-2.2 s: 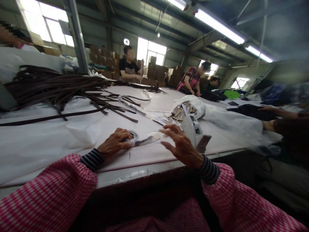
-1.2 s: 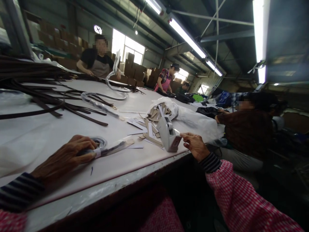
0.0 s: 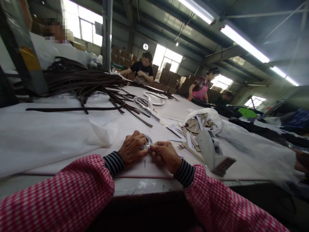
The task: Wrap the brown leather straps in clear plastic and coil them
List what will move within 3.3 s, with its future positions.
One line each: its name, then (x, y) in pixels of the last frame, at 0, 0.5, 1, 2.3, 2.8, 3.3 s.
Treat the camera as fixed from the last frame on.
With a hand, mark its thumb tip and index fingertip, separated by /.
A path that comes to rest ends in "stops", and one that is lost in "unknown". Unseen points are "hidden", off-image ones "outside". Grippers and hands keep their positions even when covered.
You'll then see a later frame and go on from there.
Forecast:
plastic-wrapped brown leather strap: (146, 143) (147, 143) (145, 139) (145, 161) hidden hidden
left hand: (149, 148)/(146, 149) (149, 148)/(145, 149) (146, 143)/(144, 144) (141, 175)/(145, 172) unknown
right hand: (150, 146)/(153, 150) (147, 147)/(151, 151) (145, 139)/(150, 152) (150, 168)/(146, 159) (160, 144)/(160, 137) (156, 119)/(158, 118)

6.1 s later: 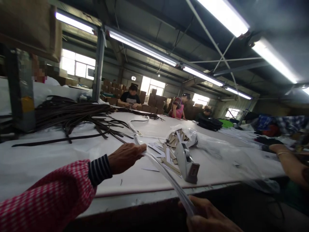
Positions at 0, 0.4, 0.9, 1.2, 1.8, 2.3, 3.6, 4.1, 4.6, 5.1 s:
plastic-wrapped brown leather strap: (167, 175) (158, 174) (155, 177) (159, 181) (157, 180) (151, 168) (141, 184) (131, 168) (124, 186) (117, 148)
left hand: (141, 156)/(141, 158) (152, 167)/(141, 175) (152, 175)/(141, 180) (152, 174)/(141, 182) (153, 183)/(150, 201) (147, 173)/(150, 188) (140, 185)/(141, 202) (132, 173)/(132, 172) (121, 181)/(115, 208) (117, 143)/(124, 143)
right hand: (186, 214)/(179, 209) (165, 180)/(174, 190) (163, 177)/(172, 189) (169, 192)/(168, 192) (171, 173)/(165, 171) (163, 164)/(157, 163) (148, 179)/(145, 179) outside (132, 180)/(134, 163) (118, 187)/(113, 190)

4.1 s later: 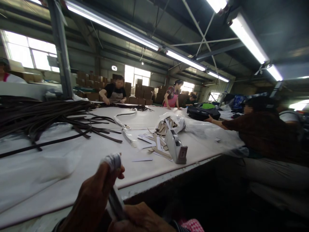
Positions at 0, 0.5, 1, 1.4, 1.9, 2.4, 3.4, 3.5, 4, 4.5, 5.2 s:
plastic-wrapped brown leather strap: (113, 166) (106, 187) (96, 147) (93, 165) (92, 165) (87, 137) (101, 166) (103, 167) (111, 170) (112, 171) (108, 163)
left hand: (118, 170)/(119, 168) (102, 182)/(98, 211) (91, 141)/(102, 140) (105, 175)/(97, 175) (95, 159)/(88, 181) (80, 123)/(87, 125) (110, 179)/(103, 176) (111, 176)/(105, 177) (114, 179)/(112, 177) (111, 181)/(112, 173) (109, 170)/(120, 162)
right hand: outside (118, 178)/(118, 160) (104, 187)/(99, 191) (116, 158)/(116, 165) (106, 166)/(112, 168) (108, 140)/(103, 149) (115, 174)/(117, 166) (116, 173)/(117, 162) (120, 174)/(112, 169) (121, 173)/(115, 172) (113, 169)/(104, 166)

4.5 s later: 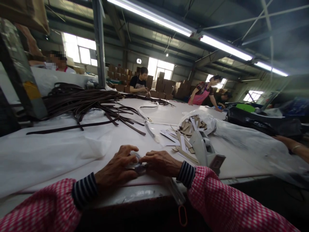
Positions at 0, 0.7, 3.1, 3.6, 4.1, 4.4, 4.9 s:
plastic-wrapped brown leather strap: (138, 164) (134, 155) (137, 148) (137, 147) (137, 148) (134, 150) (135, 151)
small white paper strip: hidden hidden (174, 145) (141, 149) (140, 149) hidden hidden
left hand: (136, 173)/(137, 166) (135, 163)/(146, 156) (136, 141)/(136, 146) (134, 140)/(140, 143) unknown
right hand: (146, 168)/(140, 166) (138, 162)/(131, 157) (180, 145)/(181, 149) (147, 152)/(146, 156) (143, 151)/(143, 156) (140, 147)/(140, 152) (142, 153)/(140, 153)

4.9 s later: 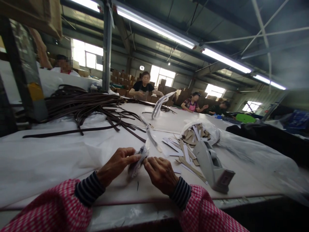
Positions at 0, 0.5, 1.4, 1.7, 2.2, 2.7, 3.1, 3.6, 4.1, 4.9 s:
left hand: (144, 156)/(134, 161) (141, 168)/(138, 170) (143, 173)/(141, 160) (139, 172)/(138, 156) (140, 173)/(142, 170) (140, 171)/(142, 172) (143, 171)/(140, 171) (140, 172)/(139, 171) (138, 174)/(140, 168) (137, 166)/(137, 165)
right hand: (146, 164)/(143, 163) (143, 176)/(144, 180) (140, 173)/(142, 164) (139, 173)/(140, 166) (139, 172)/(141, 168) (143, 166)/(141, 169) (142, 171)/(138, 171) (143, 183)/(137, 174) (143, 184)/(137, 174) (231, 167)/(228, 173)

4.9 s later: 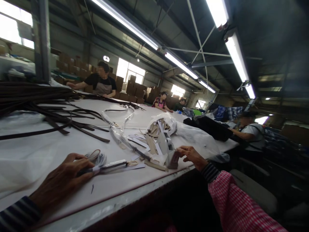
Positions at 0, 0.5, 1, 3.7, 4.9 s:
plastic-wrapped brown leather strap: (98, 162) (99, 162) hidden (84, 150) (88, 155)
right hand: (177, 148)/(177, 153) (178, 147)/(179, 150) (177, 156)/(180, 161) (83, 152)/(86, 162) (90, 158)/(87, 157)

